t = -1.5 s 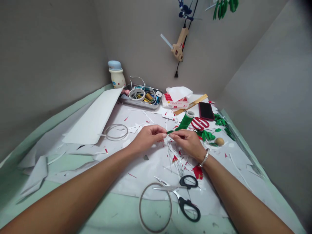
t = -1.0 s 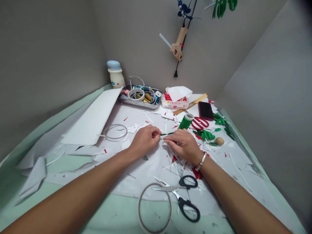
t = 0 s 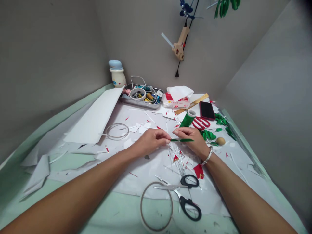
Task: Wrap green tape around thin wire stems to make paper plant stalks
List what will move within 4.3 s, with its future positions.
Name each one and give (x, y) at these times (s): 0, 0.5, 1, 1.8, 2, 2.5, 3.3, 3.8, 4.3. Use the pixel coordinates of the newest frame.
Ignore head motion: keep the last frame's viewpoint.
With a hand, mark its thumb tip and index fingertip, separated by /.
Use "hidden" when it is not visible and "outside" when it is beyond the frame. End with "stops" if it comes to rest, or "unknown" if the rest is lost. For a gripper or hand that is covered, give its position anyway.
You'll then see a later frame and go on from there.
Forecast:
green wrapped wire stem: (181, 140) (170, 132) (179, 147) (170, 127) (170, 127) (170, 129) (167, 135) (179, 148) (171, 129)
left hand: (169, 142)/(171, 142) (160, 135)/(162, 134) (168, 144)/(171, 145) (161, 132)/(162, 131) (161, 132)/(163, 130) (161, 133)/(163, 131) (160, 135)/(163, 135) (167, 144)/(170, 145) (161, 132)/(162, 132)
right hand: (175, 133)/(173, 135) (169, 142)/(166, 143) (176, 133)/(172, 135) (168, 144)/(165, 144) (169, 145)/(165, 145) (168, 145)/(167, 146) (170, 141)/(169, 141) (177, 132)/(174, 134) (167, 145)/(165, 146)

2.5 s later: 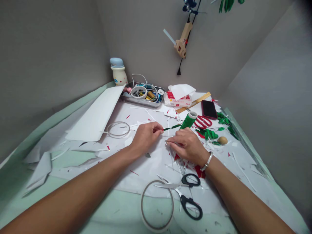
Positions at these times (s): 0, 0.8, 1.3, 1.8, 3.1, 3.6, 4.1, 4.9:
green wrapped wire stem: (172, 127) (168, 133) (180, 147) (172, 128) (174, 143) (174, 126) (179, 145) (168, 137)
left hand: (162, 131)/(164, 130) (161, 133)/(164, 134) (168, 142)/(172, 144) (162, 131)/(163, 131) (164, 140)/(168, 142) (165, 130)/(165, 130) (166, 141)/(170, 143) (161, 136)/(165, 137)
right hand: (170, 144)/(168, 144) (172, 140)/(170, 140) (179, 131)/(176, 132) (169, 144)/(166, 144) (174, 136)/(171, 136) (170, 140)/(168, 141) (176, 133)/(173, 134) (172, 139)/(170, 139)

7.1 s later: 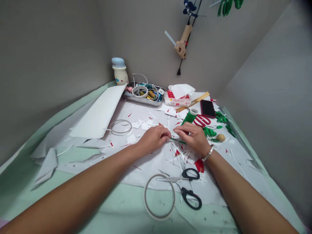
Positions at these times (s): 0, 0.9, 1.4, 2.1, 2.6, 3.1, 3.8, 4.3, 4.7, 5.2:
green wrapped wire stem: (178, 141) (173, 128) (182, 142) (168, 133) (183, 130) (168, 133) (172, 126) (171, 127) (181, 144) (172, 126)
left hand: (166, 138)/(171, 139) (163, 130)/(164, 130) (170, 139)/(172, 140) (163, 134)/(166, 135) (171, 132)/(171, 132) (163, 135)/(166, 135) (163, 128)/(164, 128) (161, 130)/(164, 130) (168, 140)/(171, 141) (161, 129)/(163, 129)
right hand: (177, 131)/(173, 132) (171, 140)/(169, 139) (177, 129)/(175, 131) (172, 136)/(170, 136) (176, 130)/(174, 132) (172, 136)/(170, 137) (169, 141)/(167, 142) (174, 133)/(172, 133) (177, 130)/(174, 132) (170, 140)/(168, 140)

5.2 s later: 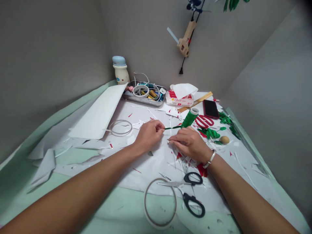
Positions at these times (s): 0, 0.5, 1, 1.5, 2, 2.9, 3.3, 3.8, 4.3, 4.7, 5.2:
green wrapped wire stem: (174, 127) (186, 137) (172, 129) (186, 133) (170, 134) (171, 133) (187, 140) (175, 130) (173, 130) (186, 147) (175, 128)
left hand: (163, 130)/(164, 130) (173, 138)/(174, 137) (162, 131)/(165, 132) (173, 135)/(173, 135) (164, 134)/(166, 135) (163, 134)/(167, 134) (174, 140)/(175, 139) (163, 132)/(166, 132) (163, 132)/(166, 133) (172, 143)/(175, 144) (164, 131)/(166, 131)
right hand: (172, 142)/(169, 142) (181, 130)/(178, 130) (173, 141)/(170, 141) (179, 131)/(176, 133) (174, 138)/(171, 138) (173, 140)/(171, 139) (181, 130)/(178, 130) (172, 142)/(170, 141) (175, 138)/(173, 138) (181, 130)/(178, 132) (171, 145)/(169, 145)

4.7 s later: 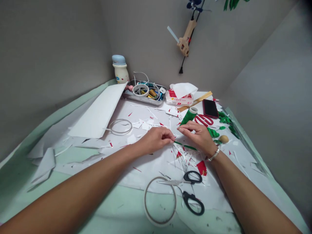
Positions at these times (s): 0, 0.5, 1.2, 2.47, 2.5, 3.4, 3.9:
green wrapped wire stem: (185, 146) (175, 127) (173, 130) (174, 129) (172, 132) (172, 135) (175, 121)
left hand: (172, 142)/(175, 143) (164, 130)/(166, 130) (162, 132)/(165, 132) (164, 132)/(167, 132) (165, 134)/(168, 134) (165, 136)/(169, 137) (166, 126)/(165, 126)
right hand: (181, 129)/(178, 131) (171, 144)/(169, 144) (174, 140)/(171, 140) (176, 137)/(173, 136) (178, 135)/(174, 135) (177, 135)/(174, 134) (172, 141)/(169, 141)

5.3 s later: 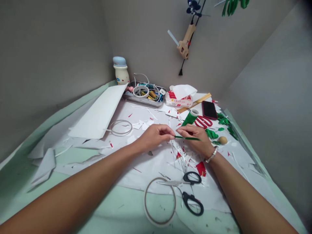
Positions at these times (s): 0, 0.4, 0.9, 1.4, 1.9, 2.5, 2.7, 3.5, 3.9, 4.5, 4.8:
green wrapped wire stem: (187, 138) (175, 128) (170, 133) (184, 146) (178, 124) (176, 119) (179, 126) (180, 128) (181, 127) (176, 126) (174, 127)
left hand: (174, 137)/(175, 138) (165, 130)/(166, 130) (164, 134)/(166, 135) (171, 142)/(174, 143) (171, 130)/(170, 128) (168, 126)/(166, 126) (172, 130)/(170, 130) (174, 134)/(170, 122) (174, 134)/(173, 129) (168, 130)/(168, 132) (165, 130)/(166, 130)
right hand: (179, 131)/(176, 133) (171, 143)/(169, 142) (175, 136)/(173, 136) (179, 131)/(176, 133) (174, 140)/(171, 143) (184, 127)/(182, 125) (173, 131)/(171, 127) (175, 130)/(177, 137) (175, 129)/(177, 136) (172, 133)/(169, 135) (170, 138)/(167, 138)

